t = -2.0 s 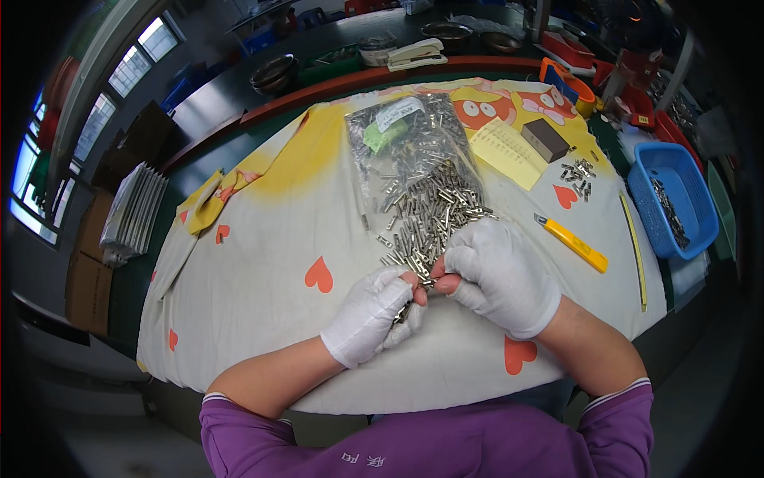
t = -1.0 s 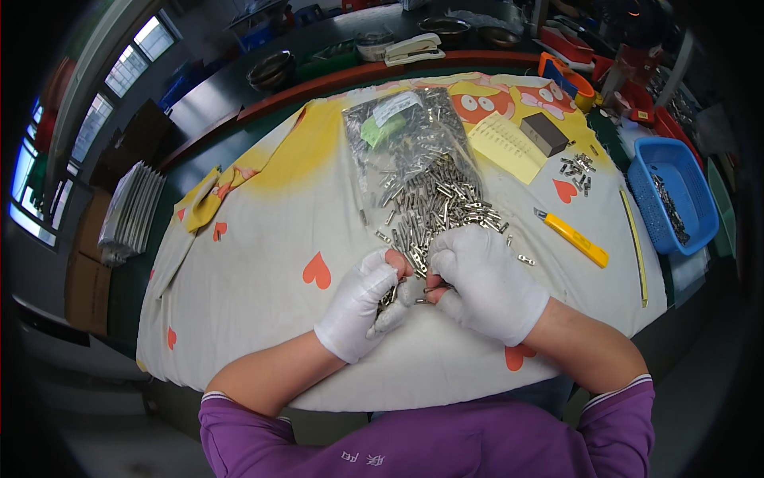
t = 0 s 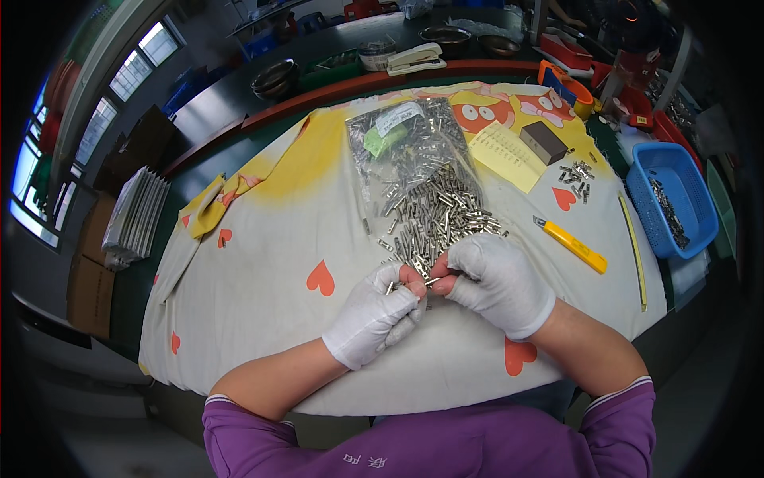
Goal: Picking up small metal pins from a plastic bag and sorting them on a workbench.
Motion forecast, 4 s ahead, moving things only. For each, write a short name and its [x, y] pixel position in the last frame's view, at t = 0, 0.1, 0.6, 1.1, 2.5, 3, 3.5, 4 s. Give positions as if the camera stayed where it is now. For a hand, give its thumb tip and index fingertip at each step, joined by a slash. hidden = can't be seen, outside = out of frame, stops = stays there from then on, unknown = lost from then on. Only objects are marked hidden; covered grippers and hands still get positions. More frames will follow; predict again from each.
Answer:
handful of small metal pins: [392, 292] [392, 292] [401, 316] [388, 305] [400, 315] [398, 315] [388, 306] [379, 292]
small metal pin: [431, 282] [431, 281] [419, 296] hidden hidden hidden hidden hidden
small metal pin: hidden hidden hidden [421, 311] [429, 285] [425, 282] hidden hidden
left hand: [421, 281]/[418, 289] [420, 281]/[417, 289] [416, 268]/[421, 292] [399, 263]/[411, 274] [416, 275]/[419, 293] [412, 267]/[420, 292] [396, 260]/[410, 283] [377, 254]/[390, 268]
right hand: [440, 290]/[446, 272] [439, 290]/[445, 272] [435, 297]/[440, 286] [440, 305]/[447, 295] [444, 285]/[451, 273] [444, 288]/[446, 275] [437, 284]/[436, 270] [431, 294]/[430, 279]

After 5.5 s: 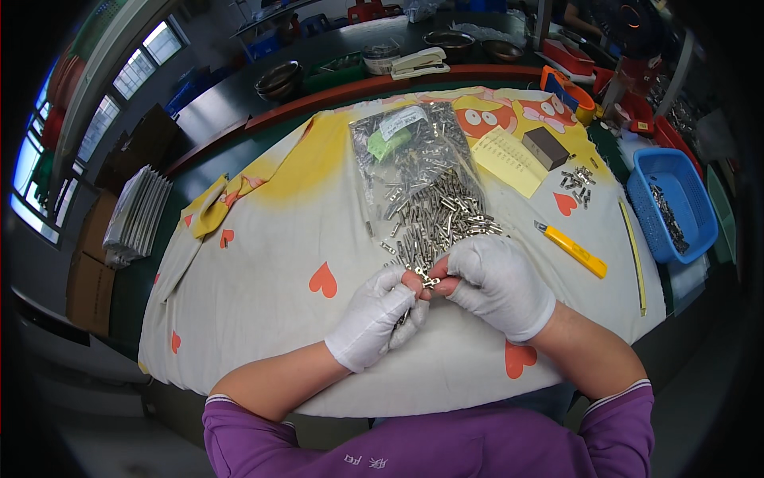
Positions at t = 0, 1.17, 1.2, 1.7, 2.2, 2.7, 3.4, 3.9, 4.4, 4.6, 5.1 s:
handful of small metal pins: [402, 318] [514, 211] [543, 203] hidden hidden hidden hidden hidden hidden hidden hidden
left hand: [417, 278]/[419, 292] [519, 172]/[529, 190] [555, 166]/[562, 183] [653, 137]/[637, 147] [455, 136]/[447, 108] [379, 288]/[376, 253] [403, 285]/[413, 259] [409, 303]/[409, 267] [429, 296]/[427, 280] [433, 300]/[429, 290] [437, 304]/[439, 311]
right hand: [441, 290]/[446, 274] [408, 265]/[398, 254] [407, 265]/[395, 250] [405, 232]/[390, 232] [436, 232]/[431, 229] [458, 237]/[457, 232] [440, 245]/[437, 235] [477, 271]/[474, 261] [474, 277]/[477, 269] [471, 279]/[476, 271] [462, 301]/[461, 292]

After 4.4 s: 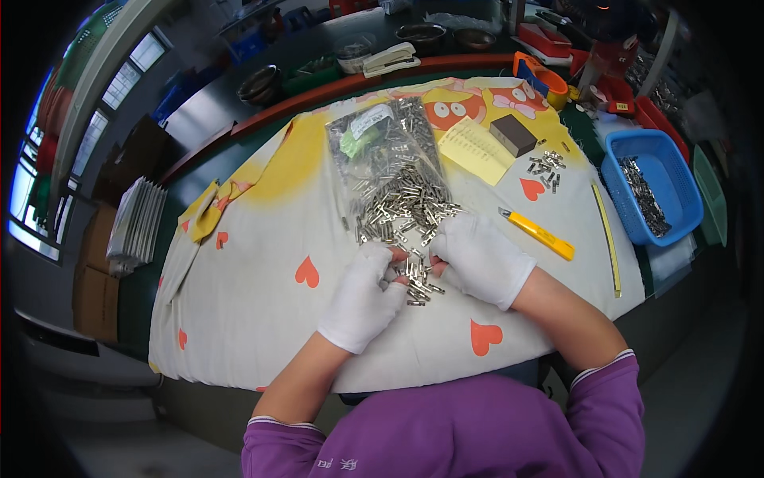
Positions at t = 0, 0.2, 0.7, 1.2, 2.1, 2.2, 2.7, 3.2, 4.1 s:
left hand: [401, 282]/[398, 267] [403, 286]/[400, 277] [406, 289]/[409, 296] [399, 281]/[408, 305] [414, 290]/[411, 295] [419, 296]/[416, 299] [405, 287]/[409, 301] [399, 282]/[407, 304] [410, 287]/[411, 289]
right hand: [442, 263]/[444, 255] [436, 266]/[440, 258] [428, 286]/[426, 278] [427, 284]/[426, 275] [445, 288]/[447, 279] [440, 293]/[444, 279] [433, 288]/[439, 273] [431, 290]/[437, 275] [433, 278]/[441, 265]

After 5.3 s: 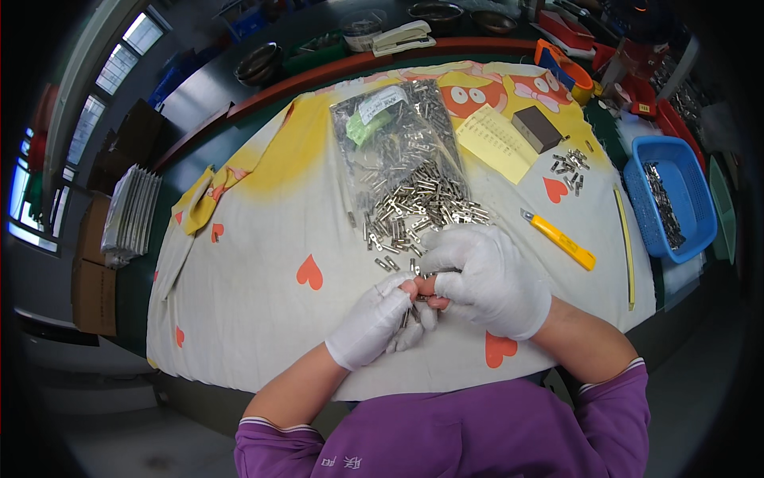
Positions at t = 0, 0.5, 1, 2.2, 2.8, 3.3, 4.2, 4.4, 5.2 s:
handful of small metal pins: [405, 318] [391, 309] hidden hidden [398, 301] [398, 304] hidden hidden hidden
left hand: [416, 278]/[426, 306] [401, 269]/[408, 287] [421, 294]/[421, 296] [422, 294]/[423, 298] [427, 298]/[423, 301] [430, 303]/[424, 303] [427, 299]/[424, 303] stops
right hand: [440, 298]/[442, 284] [452, 294]/[447, 282] [448, 293]/[455, 276] [447, 292]/[447, 272] [448, 289]/[452, 275] [446, 290]/[448, 280] [443, 287]/[445, 280] [443, 287]/[441, 280] [476, 242]/[474, 231]

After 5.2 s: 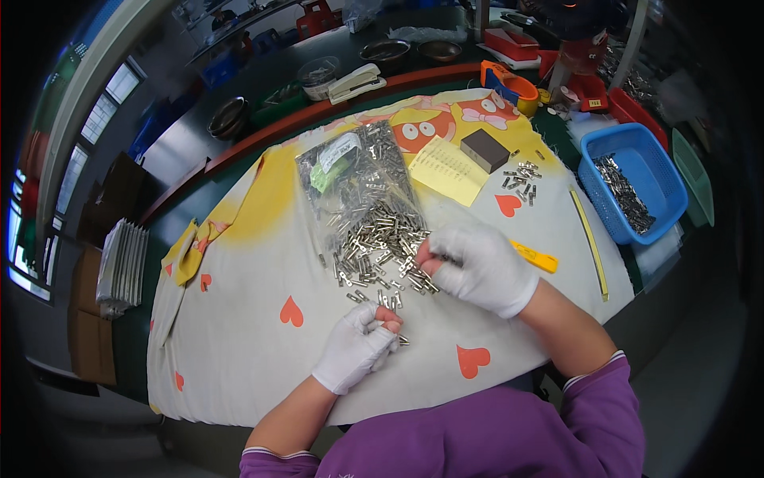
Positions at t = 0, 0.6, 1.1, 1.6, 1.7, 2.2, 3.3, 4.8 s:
left hand: [397, 322]/[396, 326] [361, 301]/[375, 293] [362, 300]/[373, 296] [394, 316]/[392, 315] [392, 314]/[391, 315] [385, 306]/[395, 321] [369, 300]/[373, 304] [359, 295]/[376, 313]
right hand: [435, 266]/[432, 256] [436, 274]/[427, 264] [420, 300]/[421, 293] [410, 318]/[410, 307] [411, 316]/[410, 307] [410, 312]/[408, 301] [412, 298]/[410, 289] [400, 306]/[398, 296]

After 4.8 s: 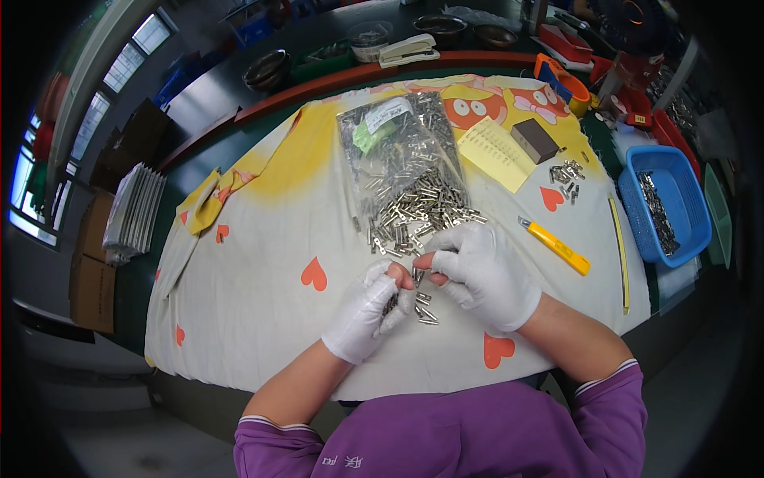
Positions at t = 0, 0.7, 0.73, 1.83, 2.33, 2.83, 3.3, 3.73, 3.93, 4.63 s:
handful of small metal pins: [390, 304] hidden hidden hidden hidden hidden [371, 279] [375, 279] hidden hidden
left hand: [395, 265]/[408, 286] [420, 286]/[419, 286] [423, 288]/[421, 289] [413, 278]/[422, 302] [415, 277]/[430, 297] [414, 276]/[436, 294] [372, 249]/[383, 258] [374, 246]/[385, 257] [392, 255]/[399, 262] [417, 277]/[420, 290]
right hand: [435, 282]/[435, 271] [446, 279]/[452, 265] [446, 278]/[453, 264] [440, 291]/[444, 270] [436, 289]/[441, 276] [433, 292]/[439, 278] [437, 272]/[421, 257] [445, 273]/[443, 263] [443, 269]/[447, 260] [436, 282]/[444, 272]

